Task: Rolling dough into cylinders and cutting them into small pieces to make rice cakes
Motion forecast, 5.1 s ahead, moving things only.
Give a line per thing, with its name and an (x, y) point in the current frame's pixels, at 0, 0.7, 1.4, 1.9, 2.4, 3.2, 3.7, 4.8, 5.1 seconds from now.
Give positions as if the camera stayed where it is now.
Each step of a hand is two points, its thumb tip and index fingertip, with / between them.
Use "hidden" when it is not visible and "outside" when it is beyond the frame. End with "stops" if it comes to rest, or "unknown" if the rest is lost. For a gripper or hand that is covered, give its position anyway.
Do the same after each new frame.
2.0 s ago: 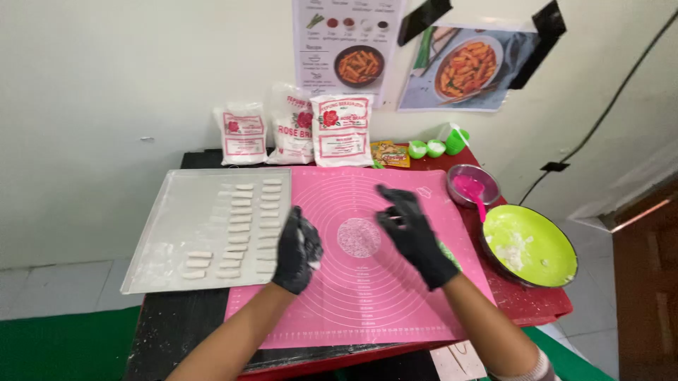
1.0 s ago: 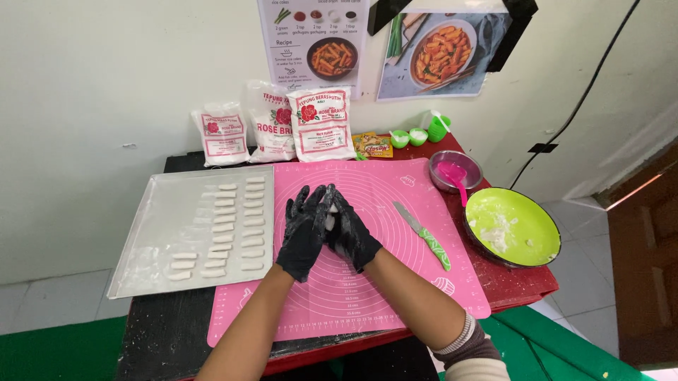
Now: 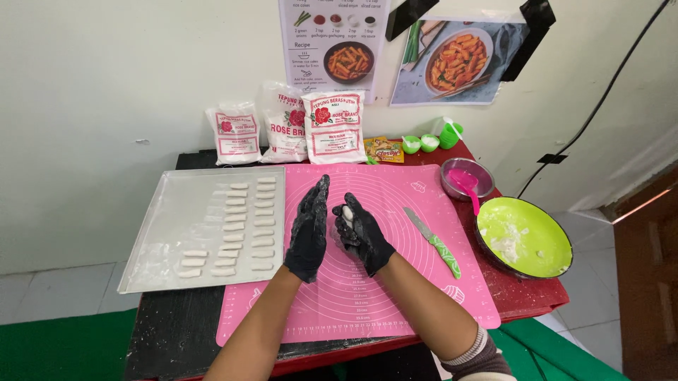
lump of white dough: (347, 216) (345, 219) (350, 215) (344, 225) (343, 221) (362, 217) (352, 214) (326, 216) (315, 220)
left hand: (324, 210)/(325, 185) (287, 194)/(323, 181) (295, 195)/(327, 184) (298, 194)/(329, 184) (300, 195)/(330, 186) (298, 195)/(331, 185) (300, 197)/(334, 191) (326, 211)/(322, 194) (309, 199)/(324, 198)
right hand: (348, 200)/(333, 214) (343, 207)/(332, 218) (348, 202)/(342, 201) (331, 224)/(331, 223) (340, 218)/(346, 222) (369, 194)/(366, 226) (362, 193)/(348, 211) (364, 185)/(340, 186) (382, 191)/(355, 183)

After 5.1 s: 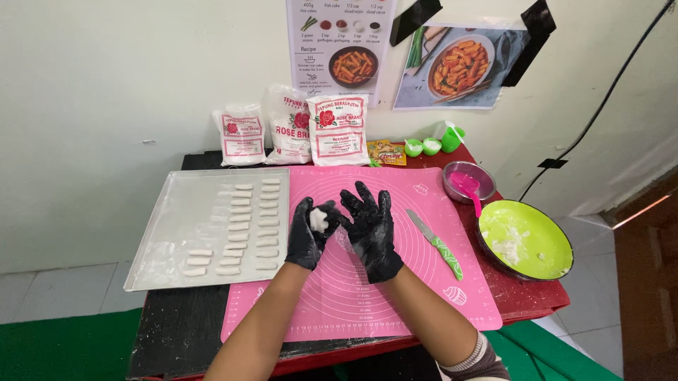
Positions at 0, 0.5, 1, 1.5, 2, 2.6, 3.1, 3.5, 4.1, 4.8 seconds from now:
lump of white dough: (318, 220) (321, 228) (309, 227) (313, 228) (332, 207) (344, 206) (353, 208) (363, 213) (355, 214) (361, 208)
left hand: (312, 200)/(327, 199) (319, 199)/(335, 208) (296, 199)/(320, 216) (296, 197)/(317, 227) (302, 197)/(322, 191) (307, 196)/(330, 185) (309, 195)/(331, 185) (291, 199)/(315, 189) (301, 198)/(327, 193) (313, 199)/(334, 193)
right hand: (383, 192)/(357, 185) (381, 194)/(356, 187) (380, 194)/(353, 188) (375, 194)/(350, 188) (347, 203)/(343, 193) (346, 201)/(340, 196) (355, 199)/(345, 197) (368, 191)/(346, 196) (364, 195)/(351, 220) (374, 189)/(343, 194)

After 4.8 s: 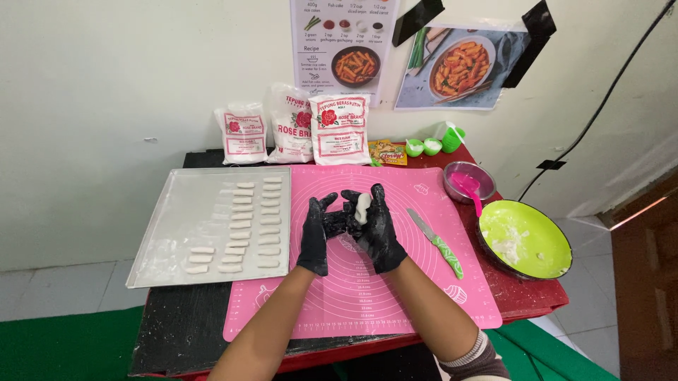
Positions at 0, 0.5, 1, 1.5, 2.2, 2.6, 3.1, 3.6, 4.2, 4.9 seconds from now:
lump of white dough: (362, 207) (362, 208) (363, 208) (358, 211) (351, 209) (348, 217) (363, 211) (368, 209) (355, 207) (346, 221)
left hand: (314, 198)/(335, 192) (301, 199)/(329, 191) (301, 200)/(331, 194) (299, 198)/(326, 193) (357, 210)/(354, 200) (313, 195)/(333, 185) (304, 195)/(330, 186) (305, 196)/(332, 188) (306, 197)/(327, 195) (351, 229)/(348, 207)
right hand: (376, 188)/(344, 193) (366, 197)/(344, 193) (354, 204)/(341, 191) (346, 206)/(338, 191) (358, 192)/(340, 192) (343, 208)/(334, 193) (363, 193)/(349, 198) (376, 190)/(366, 218) (368, 192)/(349, 187) (345, 204)/(328, 202)

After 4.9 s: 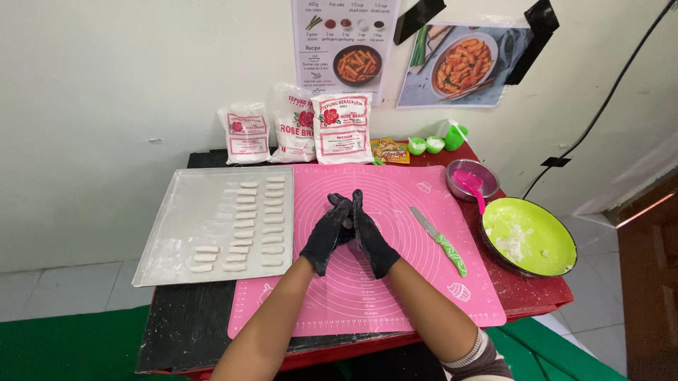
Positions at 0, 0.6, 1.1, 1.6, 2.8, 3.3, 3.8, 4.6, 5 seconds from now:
lump of white dough: (349, 220) (344, 217) (341, 211) (342, 207) (337, 203) (340, 220) (342, 207) (344, 209) (345, 202)
left hand: (353, 228)/(350, 206) (336, 203)/(350, 203) (328, 203)/(341, 198) (333, 201)/(339, 194) (326, 194)/(337, 191) (335, 199)/(336, 200) (329, 198)/(340, 207) (341, 202)/(346, 219) (328, 194)/(349, 210)
right hand: (347, 203)/(330, 201) (352, 197)/(329, 196) (375, 201)/(365, 184) (371, 189)/(354, 180) (337, 198)/(337, 188) (340, 216)/(337, 206) (344, 201)/(344, 192) (345, 203)/(348, 192) (338, 210)/(344, 189)

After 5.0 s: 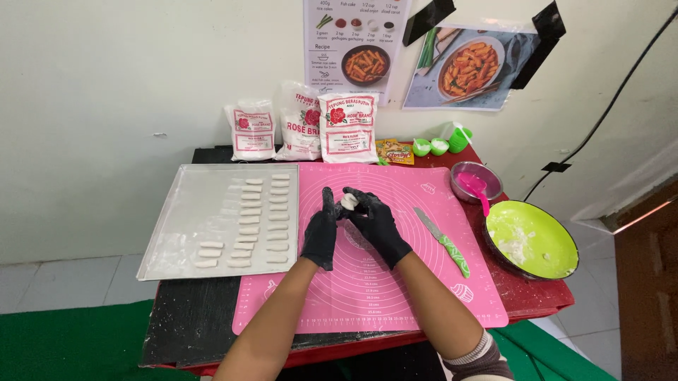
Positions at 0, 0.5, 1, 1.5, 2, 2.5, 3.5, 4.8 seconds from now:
lump of white dough: (349, 201) (353, 201) (378, 216) (378, 218) (377, 222) (367, 221) hidden hidden
left hand: (333, 192)/(353, 209) (344, 210)/(344, 223) (326, 195)/(347, 201) (334, 200)/(350, 206) (335, 201)/(350, 207) (334, 201)/(350, 206) (329, 203)/(321, 197) (330, 210)/(313, 204)
right hand: (341, 209)/(348, 188) (351, 198)/(350, 193) (382, 200)/(377, 201) (379, 212)/(376, 212) (375, 220)/(379, 218) (361, 221)/(360, 219) (337, 210)/(349, 190) (326, 190)/(330, 168)

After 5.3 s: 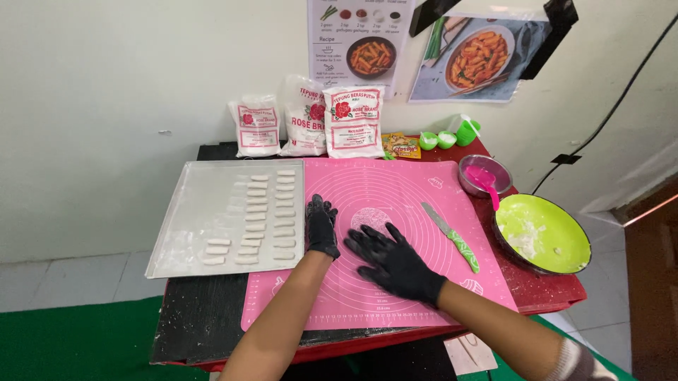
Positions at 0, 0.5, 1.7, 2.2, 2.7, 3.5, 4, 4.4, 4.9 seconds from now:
lump of white dough: hidden (390, 267) hidden hidden hidden hidden (378, 257) (372, 240) (365, 221)
left hand: (316, 195)/(313, 198) (315, 198)/(312, 197) (306, 195)/(307, 195) (313, 197)/(309, 194) (337, 205)/(313, 194) (309, 202)/(309, 198) stops
right hand: (356, 268)/(346, 240) (387, 252)/(383, 229) (358, 253)/(355, 224) (362, 259)/(364, 222) (342, 211)/(349, 182) (346, 203)/(345, 180) (375, 256)/(362, 241) (350, 233)/(351, 205) (341, 184)/(351, 164)

